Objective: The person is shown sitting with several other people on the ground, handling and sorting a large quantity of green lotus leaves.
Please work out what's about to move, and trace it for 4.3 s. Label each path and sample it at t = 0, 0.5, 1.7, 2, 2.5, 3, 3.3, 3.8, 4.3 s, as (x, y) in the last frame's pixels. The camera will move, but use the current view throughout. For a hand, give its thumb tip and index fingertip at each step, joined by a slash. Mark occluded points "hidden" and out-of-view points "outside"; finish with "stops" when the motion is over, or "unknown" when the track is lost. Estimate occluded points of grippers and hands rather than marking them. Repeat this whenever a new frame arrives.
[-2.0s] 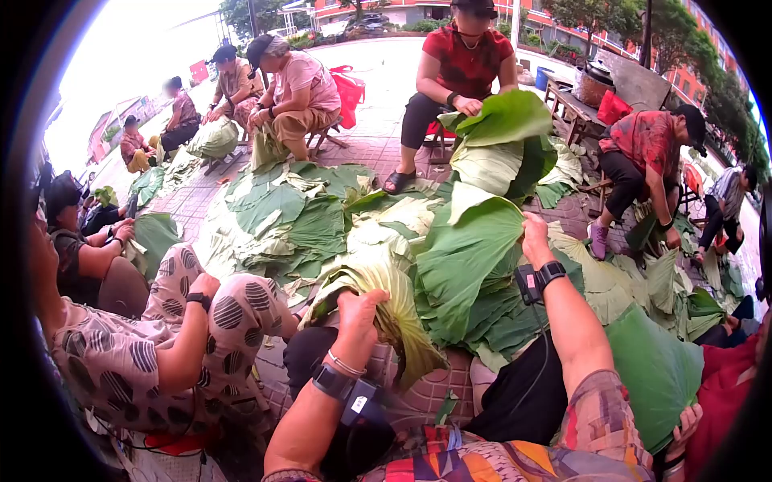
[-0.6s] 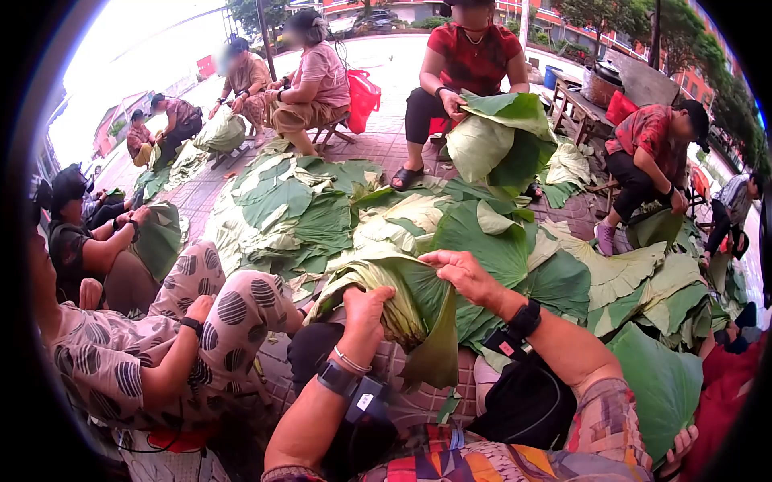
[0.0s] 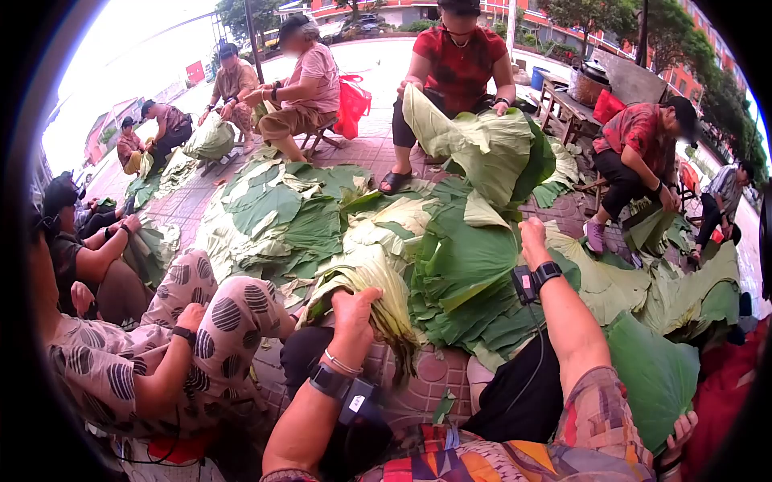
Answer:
stack of folded lotus leaves: (368, 287) (365, 288) (375, 293) (375, 295) (355, 292) (348, 290) (357, 287) (369, 284) (364, 277)
small green lotus leaf: hidden hidden hidden (442, 340) (442, 340) (434, 344) (457, 287) (482, 259) (482, 259)
left hand: (379, 288)/(373, 276) (382, 289)/(376, 279) (378, 295)/(374, 279) (379, 294)/(376, 280) (365, 293)/(360, 276) (354, 298)/(347, 281) (361, 296)/(354, 279) (379, 290)/(374, 274) (391, 295)/(385, 277)
right hand: (519, 219)/(523, 212) (400, 309)/(393, 284) (510, 229)/(514, 218) (470, 249)/(471, 237) (463, 337)/(468, 323) (465, 330)/(463, 329) (504, 229)/(504, 217) (419, 289)/(413, 266) (407, 323)/(389, 287)

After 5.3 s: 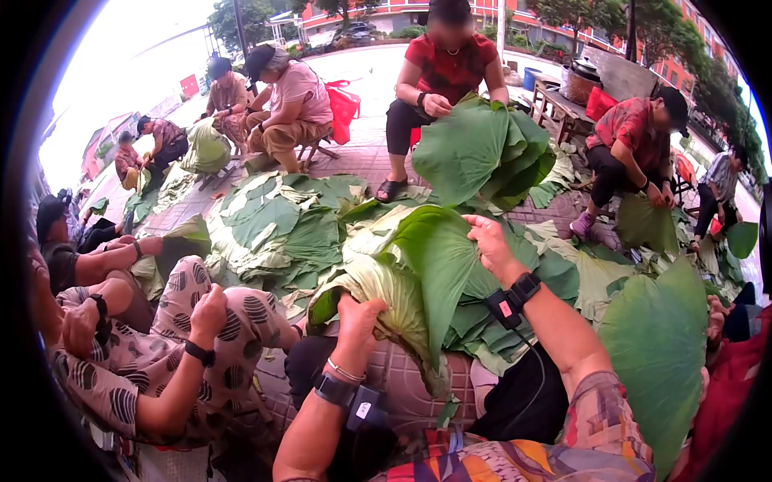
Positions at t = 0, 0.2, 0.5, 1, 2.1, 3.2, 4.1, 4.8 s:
stack of folded lotus leaves: (376, 293) (379, 297) (378, 299) (376, 301) (379, 297) (370, 287) (364, 281) (370, 290)
bright green lotus leaf: (437, 265) (474, 245) (478, 278) (474, 286) (422, 315) hidden hidden hidden
right hand: (468, 234)/(457, 217) (508, 227)/(507, 213) (511, 244)/(517, 234) (498, 268)/(500, 265) (426, 271)/(414, 263) (400, 282)/(399, 269) (424, 261)/(417, 261) (502, 237)/(503, 234)

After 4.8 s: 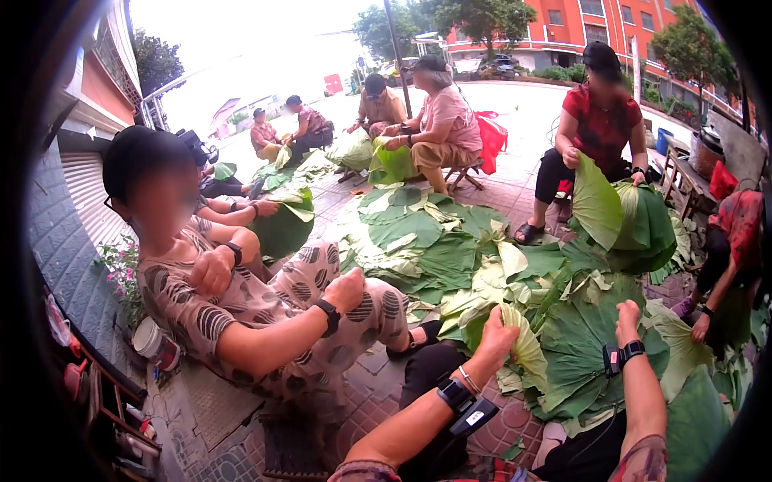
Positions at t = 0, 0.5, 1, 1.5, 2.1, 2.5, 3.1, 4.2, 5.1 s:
stack of folded lotus leaves: (497, 321) (484, 320) (489, 329) (547, 303) (478, 319) (478, 319) (478, 319) (478, 319) (502, 261)
left hand: (514, 326)/(512, 310) (519, 318)/(515, 308) (527, 317)/(522, 314) (513, 310)/(503, 300) (485, 296)/(471, 286) (453, 296)/(448, 286) (436, 303)/(438, 291) (405, 307)/(409, 296) (423, 302)/(427, 289)
right hand: (620, 303)/(621, 300) (516, 344)/(519, 321) (538, 338)/(530, 321) (605, 286)/(601, 275) (623, 304)/(631, 297) (563, 337)/(560, 329) (522, 373)/(521, 357) (483, 326)/(478, 316) (536, 226)/(534, 226)

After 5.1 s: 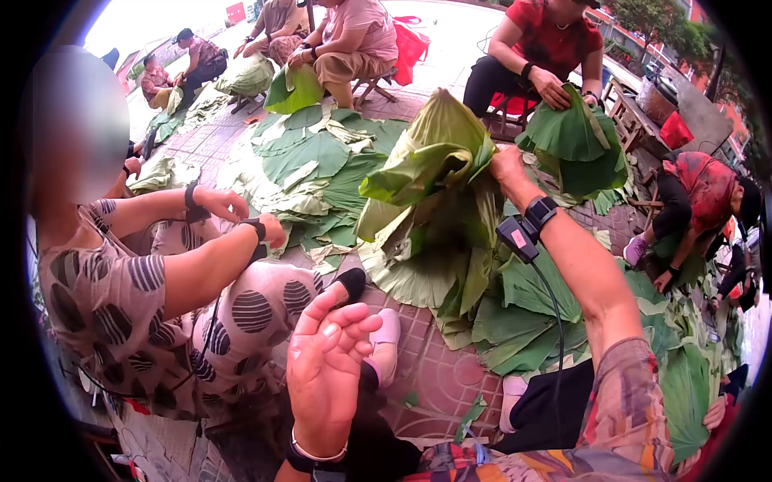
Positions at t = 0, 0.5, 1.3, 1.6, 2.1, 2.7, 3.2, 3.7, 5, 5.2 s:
stack of folded lotus leaves: (432, 193) (523, 162) (532, 274) (539, 275) (533, 273) (529, 272) (516, 269) (520, 256) stops
folded green lotus leaf with pale underside: hidden hidden hidden hidden hidden hidden hidden (531, 318) (446, 377) (442, 374)
left hand: (330, 325)/(333, 292) (340, 320)/(344, 295) (400, 381)/(397, 368) (437, 375)/(429, 362) (447, 398)/(440, 387) (431, 401)/(426, 393) (421, 404)/(418, 395) (455, 396)/(447, 377) (447, 380)/(445, 357) (436, 377)/(444, 353)
right hand: (486, 152)/(482, 151) (603, 167)/(600, 150) (593, 302)/(591, 293) (596, 306)/(594, 295) (597, 306)/(595, 293) (596, 307)/(594, 292) (584, 307)/(580, 294) (556, 317)/(548, 307) (551, 307)/(577, 266) (516, 387)/(505, 331)

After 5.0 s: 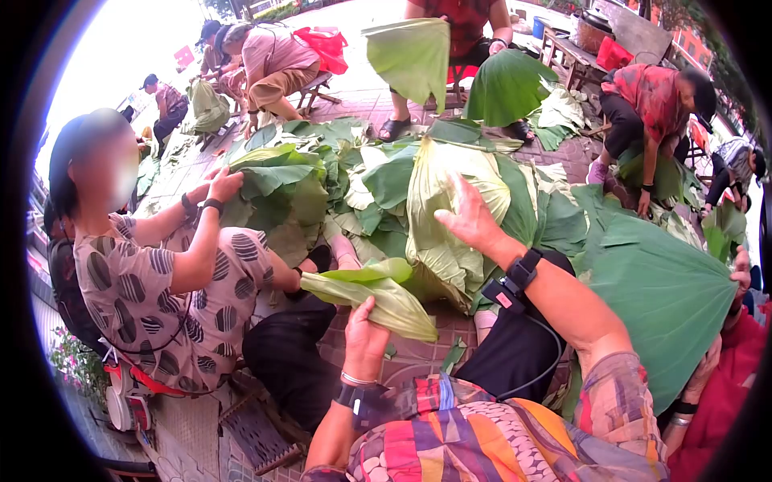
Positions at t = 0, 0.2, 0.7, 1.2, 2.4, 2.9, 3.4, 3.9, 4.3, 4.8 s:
folded green lotus leaf with pale underside: (374, 295) (358, 285) (387, 286) (432, 342) (378, 331) (382, 332) (383, 332) (390, 328) (418, 341) (433, 348)
tan withered lotus leaf: hidden hidden hidden (417, 260) (423, 294) (433, 310) (439, 318) (406, 246) (377, 290) (415, 292)
left hand: (373, 296)/(371, 279) (349, 285)/(357, 267) (303, 281)/(319, 263) (425, 319)/(412, 290) (362, 326)/(363, 329) (364, 328)/(365, 331) (362, 331)/(364, 331) (353, 323)/(353, 311) (373, 307)/(387, 311) (384, 322)/(391, 329)
right hand: (441, 208)/(455, 167) (424, 285)/(408, 239) (423, 251)/(415, 248) (432, 310)/(423, 304) (442, 259)/(436, 251) (452, 265)/(451, 267) (465, 283)/(463, 282) (409, 230)/(406, 229) (385, 313)/(388, 307) (399, 330)/(402, 326)

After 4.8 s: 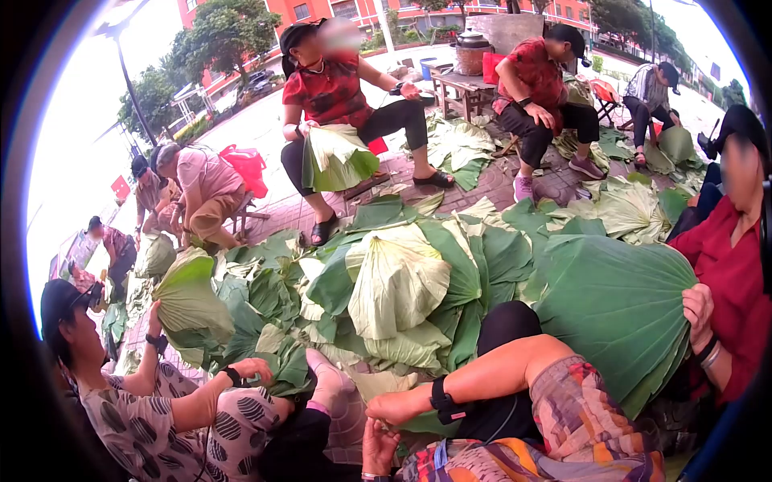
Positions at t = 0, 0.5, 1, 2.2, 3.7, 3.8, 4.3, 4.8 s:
folded green lotus leaf with pale underside: (422, 422) (409, 419) (409, 426) (364, 392) (388, 399) (386, 398) (384, 404) (403, 421)
tan withered lotus leaf: (380, 386) (393, 361) hidden hidden hidden hidden hidden hidden
lotus leaf with pale veined underside: hidden hidden hidden hidden (372, 309) (368, 310) (321, 312) (370, 403)
left hand: (370, 416)/(378, 419) (371, 419)/(375, 421) (357, 419)/(362, 413) (366, 418)/(372, 413) (391, 425)/(389, 418) (390, 424)/(388, 417) (383, 421)/(382, 415) (376, 421)/(380, 412)
right hand: (382, 419)/(383, 415) (380, 417)/(379, 409) (375, 413)/(371, 407) (386, 432)/(372, 428) (383, 273)/(396, 271) (376, 279)/(385, 277) (344, 329)/(324, 325) (404, 411)/(387, 410)

